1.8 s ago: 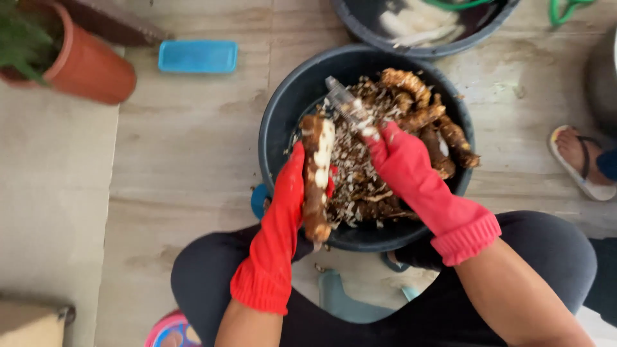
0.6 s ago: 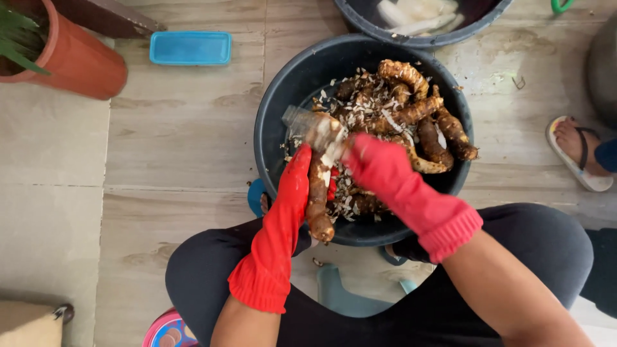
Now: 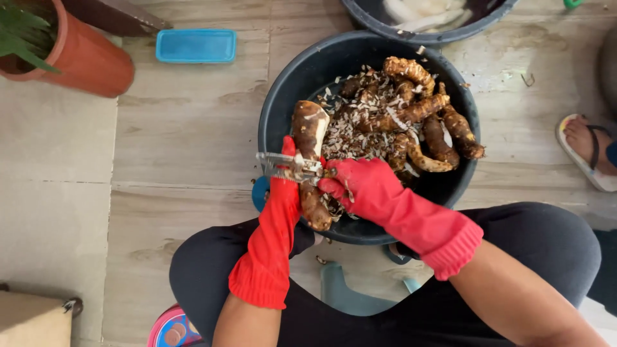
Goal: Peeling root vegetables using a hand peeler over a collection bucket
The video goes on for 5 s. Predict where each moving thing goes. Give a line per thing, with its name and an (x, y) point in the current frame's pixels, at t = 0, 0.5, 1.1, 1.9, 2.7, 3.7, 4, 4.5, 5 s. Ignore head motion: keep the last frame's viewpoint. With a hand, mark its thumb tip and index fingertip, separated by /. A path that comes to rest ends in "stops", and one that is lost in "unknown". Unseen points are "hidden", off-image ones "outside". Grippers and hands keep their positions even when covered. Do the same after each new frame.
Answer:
long tapered root vegetable: (310, 164) (319, 165) (316, 164) (317, 167) (323, 172) (320, 176) (337, 185) (320, 177) (324, 172)
metal hand peeler: (297, 168) (318, 132) (310, 146) (308, 143) (326, 114) (317, 183) (348, 138) (319, 180) (326, 175)
left hand: (298, 145)/(325, 152) (293, 144)/(318, 153) (306, 150)/(325, 164) (299, 156)/(324, 174) (304, 147)/(330, 171) (306, 162)/(333, 179) (310, 174)/(349, 194) (309, 176)/(336, 188) (315, 168)/(341, 188)
right hand: (323, 184)/(327, 167) (338, 158)/(351, 161) (336, 171)/(347, 166) (332, 169)/(346, 172) (347, 139)/(362, 141) (346, 201)/(347, 186) (364, 164)/(374, 166) (344, 194)/(352, 187) (351, 184)/(357, 176)

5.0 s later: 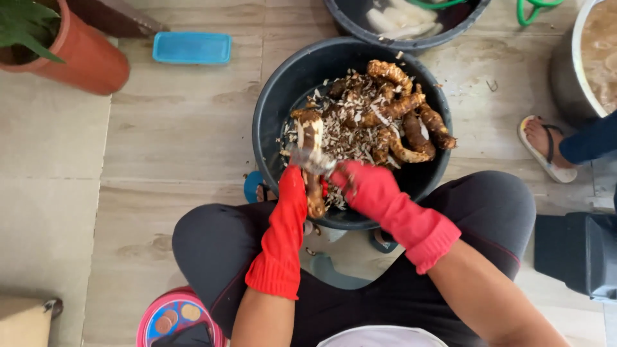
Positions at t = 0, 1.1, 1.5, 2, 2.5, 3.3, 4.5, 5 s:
long tapered root vegetable: (311, 165) (334, 180) (330, 177) (325, 169) (330, 165) (332, 166) (321, 166) (324, 169)
metal hand peeler: (314, 162) (365, 125) (360, 126) (327, 141) (359, 118) (342, 123) (331, 123) (352, 106)
left hand: (303, 162)/(328, 179) (335, 181)/(337, 171) (335, 182)/(337, 181) (337, 193)/(330, 165) (340, 194)/(330, 157) (340, 199)/(329, 158) (331, 187)/(308, 157) (338, 191)/(314, 157)
right hand: (337, 170)/(342, 163) (351, 143)/(362, 137) (356, 142)/(367, 146) (337, 163)/(342, 166) (362, 140)/(372, 149) (351, 149)/(358, 152) (348, 146)/(357, 147) (362, 135)/(370, 141)

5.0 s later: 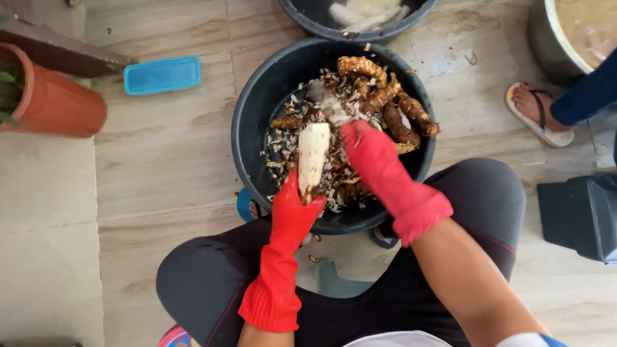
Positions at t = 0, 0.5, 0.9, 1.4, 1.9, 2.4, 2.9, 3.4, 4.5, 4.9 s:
long tapered root vegetable: (310, 175) (307, 174) (308, 176) (292, 171) (293, 172) (304, 177) (307, 170) (325, 190) (314, 153) (309, 174)
metal hand peeler: (330, 105) (318, 115) (328, 106) (309, 134) (297, 166) (329, 102) (334, 99) (350, 138) (316, 153) (308, 167)
left hand: (328, 196)/(299, 164) (328, 195)/(316, 178) (326, 198)/(315, 174) (310, 185)/(306, 175) (301, 187)/(303, 182) (311, 207)/(314, 185) (321, 205)/(315, 177) (324, 200)/(326, 178) (308, 162)/(303, 154) (328, 194)/(322, 180)
right hand: (345, 133)/(355, 137) (332, 144)/(342, 146) (339, 137)/(347, 140) (325, 157)/(332, 153) (319, 175)/(326, 168) (341, 133)/(347, 139) (350, 126)/(352, 131) (337, 138)/(331, 143) (322, 173)/(335, 188) (328, 178)/(339, 169)

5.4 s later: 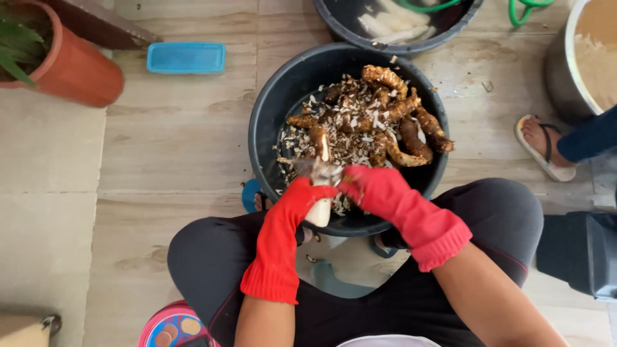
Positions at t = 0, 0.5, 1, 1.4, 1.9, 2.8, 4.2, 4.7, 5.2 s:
long tapered root vegetable: (320, 177) (319, 182) (325, 187) (328, 187) (310, 176) (317, 187) (311, 179) (309, 176) (314, 179)
metal hand peeler: (323, 172) (323, 164) (339, 138) (338, 134) (311, 169) (321, 142) (311, 166) (309, 173) (334, 133)
left hand: (341, 194)/(333, 186) (332, 201)/(316, 179) (342, 213)/(328, 183) (341, 212)/(331, 186) (330, 189)/(320, 173) (331, 206)/(317, 167) (325, 191)/(313, 163) (327, 188)/(315, 163) (333, 191)/(318, 156)
right hand: (343, 185)/(350, 176) (339, 179)/(347, 171) (346, 161)/(356, 153) (350, 157)/(360, 153) (334, 183)/(333, 169) (352, 148)/(359, 138) (332, 182)/(333, 175) (337, 185)/(339, 174) (346, 163)/(352, 151)

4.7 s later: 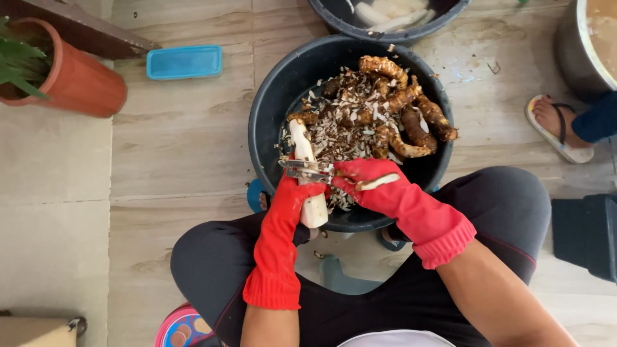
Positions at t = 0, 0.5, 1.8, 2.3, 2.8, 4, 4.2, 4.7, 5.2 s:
long tapered root vegetable: (308, 174) (313, 177) (323, 184) (305, 170) (319, 185) (318, 180) (316, 178) (313, 179) (306, 175)
metal hand peeler: (309, 171) (332, 129) (351, 123) (324, 151) (325, 129) (336, 118) (311, 158) (305, 157) (305, 163)
left hand: (326, 185)/(314, 161) (332, 188)/(317, 153) (338, 203)/(331, 166) (295, 161)/(293, 150) (330, 190)/(315, 145) (333, 184)/(309, 144) (338, 184)/(315, 152) (324, 183)/(312, 153) (309, 181)/(305, 153)
right hand: (338, 181)/(339, 170) (346, 159)/(351, 146) (359, 138)/(368, 139) (337, 162)/(342, 158) (336, 162)/(342, 156) (350, 146)/(359, 143) (340, 167)/(340, 155) (339, 163)/(340, 158) (335, 175)/(332, 164)

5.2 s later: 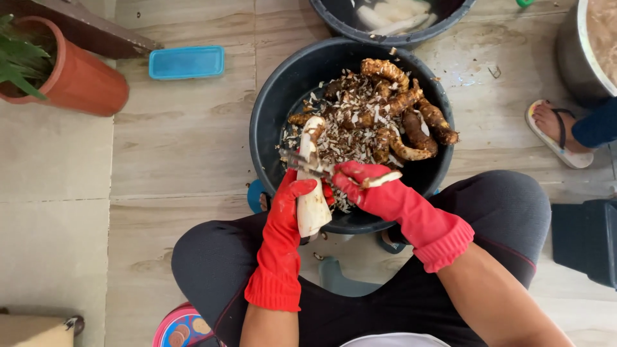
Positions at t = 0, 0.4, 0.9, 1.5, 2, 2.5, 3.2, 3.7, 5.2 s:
long tapered root vegetable: (309, 178) (305, 177) (304, 181) (303, 183) (305, 185) (332, 195) (315, 187) (313, 183) (312, 191)
metal hand peeler: (308, 166) (314, 164) (329, 141) (305, 183) (307, 165) (327, 144) (316, 157) (313, 161) (337, 148)
left hand: (312, 185)/(308, 156) (306, 185)/(303, 153) (301, 178)/(304, 149) (282, 170)/(288, 172) (286, 165)/(315, 180) (318, 166)/(331, 162) (321, 173)/(322, 162) (317, 173)/(308, 157) (323, 176)/(309, 149)
right hand: (338, 179)/(336, 168) (343, 182)/(344, 169) (343, 158)/(348, 153) (332, 195)/(334, 187) (331, 186)/(337, 184) (341, 162)/(348, 162) (339, 173)/(348, 172) (339, 177)/(349, 176) (350, 164)/(352, 160)

